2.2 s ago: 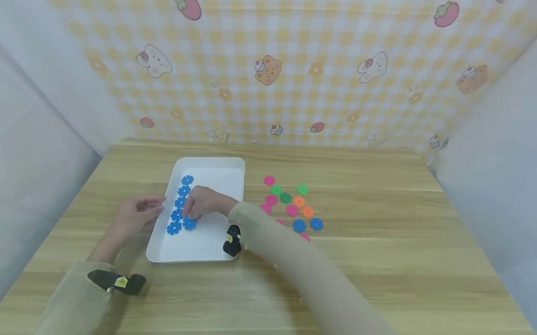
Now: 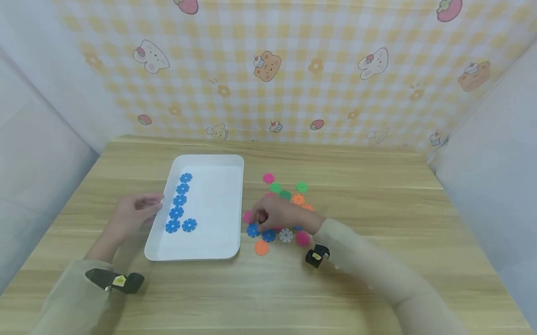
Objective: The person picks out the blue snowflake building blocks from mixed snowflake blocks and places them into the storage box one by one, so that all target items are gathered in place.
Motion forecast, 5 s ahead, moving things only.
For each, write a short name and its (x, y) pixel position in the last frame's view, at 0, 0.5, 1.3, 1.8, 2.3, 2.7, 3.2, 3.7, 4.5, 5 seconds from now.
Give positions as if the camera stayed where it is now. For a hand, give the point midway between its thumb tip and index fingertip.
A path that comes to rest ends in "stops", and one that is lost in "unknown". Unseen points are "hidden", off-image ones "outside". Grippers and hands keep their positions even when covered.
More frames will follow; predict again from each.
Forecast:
blue snowflake block: (253, 230) (253, 230) (253, 230) (252, 232) (235, 213) (194, 205) (193, 210) stops
right hand: (251, 229) (247, 233) (247, 235) (245, 234) (226, 210) (183, 201) (182, 204) (185, 204) (188, 198) (230, 202)

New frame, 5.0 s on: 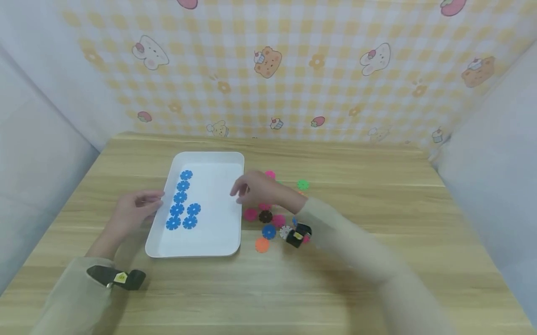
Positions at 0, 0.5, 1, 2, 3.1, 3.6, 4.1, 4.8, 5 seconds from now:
blue snowflake block: (268, 232) (268, 232) (268, 231) (265, 232) (192, 186) (196, 194) stops
right hand: (231, 200) (259, 231) (263, 236) (258, 232) (185, 180) (191, 188) (198, 180) (291, 209) (303, 215)

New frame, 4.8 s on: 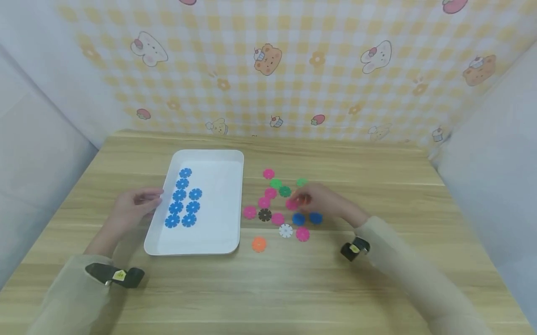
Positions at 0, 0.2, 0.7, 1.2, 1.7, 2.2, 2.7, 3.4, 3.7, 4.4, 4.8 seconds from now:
blue snowflake block: (315, 218) (315, 218) (316, 218) (316, 217) (317, 217) (297, 216) (234, 197) (191, 168) (191, 174) (196, 180) (195, 183)
right hand: (290, 207) (302, 214) (313, 220) (314, 221) (314, 221) (293, 213) (229, 195) (184, 163) (186, 168) (192, 175) (189, 168)

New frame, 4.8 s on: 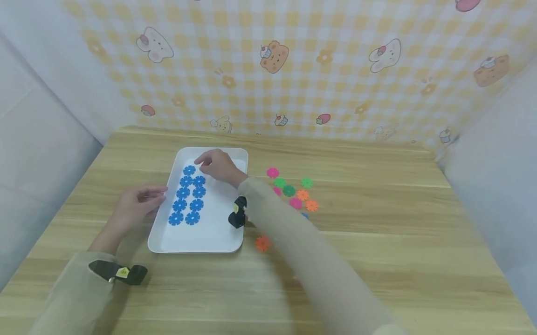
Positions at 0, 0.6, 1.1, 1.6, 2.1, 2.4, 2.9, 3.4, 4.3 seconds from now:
blue snowflake block: (305, 216) (305, 216) (302, 219) (302, 219) (304, 218) (303, 218) (275, 210) (220, 177) (205, 168)
right hand: (193, 166) (252, 190) (296, 220) (300, 222) (302, 222) (301, 219) (272, 206) (215, 173) (202, 164)

